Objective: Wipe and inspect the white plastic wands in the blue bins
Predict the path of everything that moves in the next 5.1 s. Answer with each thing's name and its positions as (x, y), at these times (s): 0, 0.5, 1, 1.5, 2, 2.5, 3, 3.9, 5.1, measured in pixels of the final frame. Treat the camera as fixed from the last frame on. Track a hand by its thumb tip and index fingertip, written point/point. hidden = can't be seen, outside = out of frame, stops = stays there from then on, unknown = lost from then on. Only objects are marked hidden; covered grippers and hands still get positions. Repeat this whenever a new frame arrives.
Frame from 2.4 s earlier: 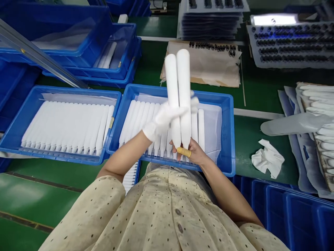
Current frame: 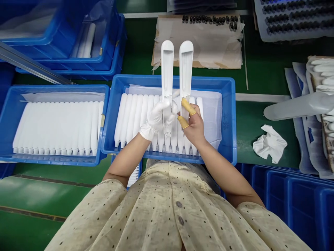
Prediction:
white plastic wand: (167, 87) (166, 92) (167, 97) (166, 96) (172, 104) (175, 106) (180, 121) (177, 121) (219, 117)
white plastic wand: (185, 85) (186, 89) (187, 99) (208, 104) (209, 125) (205, 125) stops
left hand: (173, 100)/(181, 91) (171, 101)/(185, 97) (169, 97)/(182, 94) (166, 91)/(183, 93) (169, 91)/(184, 97) (175, 100)/(183, 94) (194, 81)/(196, 95) (174, 73)/(185, 99) (101, 135)/(104, 127)
right hand: (178, 116)/(180, 101) (181, 117)/(182, 101) (188, 108)/(184, 100) (209, 105)/(205, 100) (208, 123)/(212, 116) (201, 124)/(203, 115) (179, 141)/(176, 145) (178, 141)/(175, 147) (212, 136)/(221, 124)

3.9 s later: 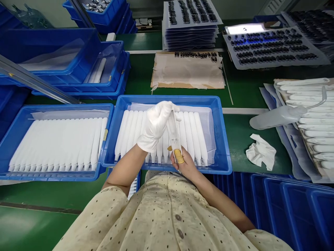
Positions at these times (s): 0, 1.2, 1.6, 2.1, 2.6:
white plastic wand: (173, 132) (212, 129) (215, 131) stops
blue bin of white wands: (168, 134) (168, 134) (168, 134) (172, 131) (175, 134)
left hand: (168, 96)/(177, 113) (103, 148)/(106, 140) (96, 149)/(96, 139) (134, 148)/(131, 137) (139, 169)/(141, 186)
right hand: (174, 150)/(172, 156) (207, 146)/(213, 134) (215, 151)/(221, 136) (228, 153)/(233, 143) (223, 155)/(226, 147)

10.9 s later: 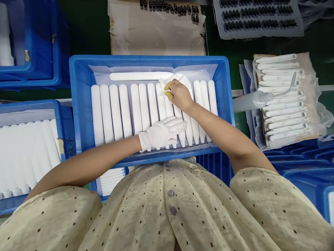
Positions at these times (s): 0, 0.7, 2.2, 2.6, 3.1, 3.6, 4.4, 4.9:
white wiping cloth: (171, 85) (168, 85) (288, 142) (236, 126) stops
translucent squeeze bottle: (252, 102) (252, 102) (252, 102) (252, 102) (263, 123) (228, 153) (256, 139) (258, 101)
right hand: (170, 96)/(167, 94) (170, 95)/(166, 94) (300, 134)/(280, 126) (243, 123)/(251, 119) (250, 121)/(267, 121) (219, 153)/(231, 152) (240, 136)/(255, 133) (238, 108)/(245, 106)

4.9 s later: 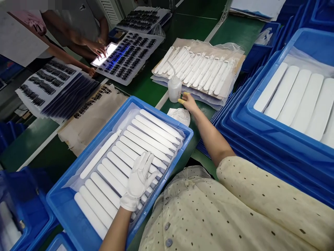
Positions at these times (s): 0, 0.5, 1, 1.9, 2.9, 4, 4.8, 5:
white wiping cloth: (179, 116) (181, 114) (128, 151) (126, 147) (127, 144) (124, 150) (124, 144) (130, 149)
right hand: (174, 102)/(179, 95) (178, 99)/(179, 105) (123, 152)/(124, 149) (127, 147)/(127, 148) (131, 144)/(130, 145) (125, 150)/(126, 151) (120, 141)/(119, 142) (127, 147)/(126, 147)

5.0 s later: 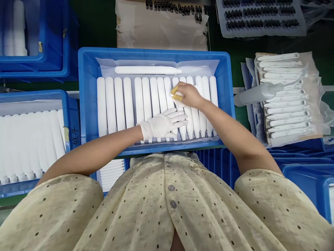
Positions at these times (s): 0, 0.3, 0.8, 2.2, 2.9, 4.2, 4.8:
white wiping cloth: (178, 98) (180, 98) (180, 91) (204, 95) (188, 103) (172, 121) (173, 112)
white plastic wand: (170, 105) (170, 105) (170, 105) (171, 105) (151, 96) (149, 89) (150, 95)
left hand: (176, 137)/(187, 122) (177, 137)/(186, 122) (177, 138)/(186, 123) (173, 57)/(172, 79) outside/(155, 18) unknown
right hand: (173, 92)/(171, 92) (169, 97)/(167, 96) (169, 92)/(166, 93) (196, 77)/(201, 79) (183, 70)/(183, 74) (163, 86)/(156, 96) (173, 81)/(166, 86)

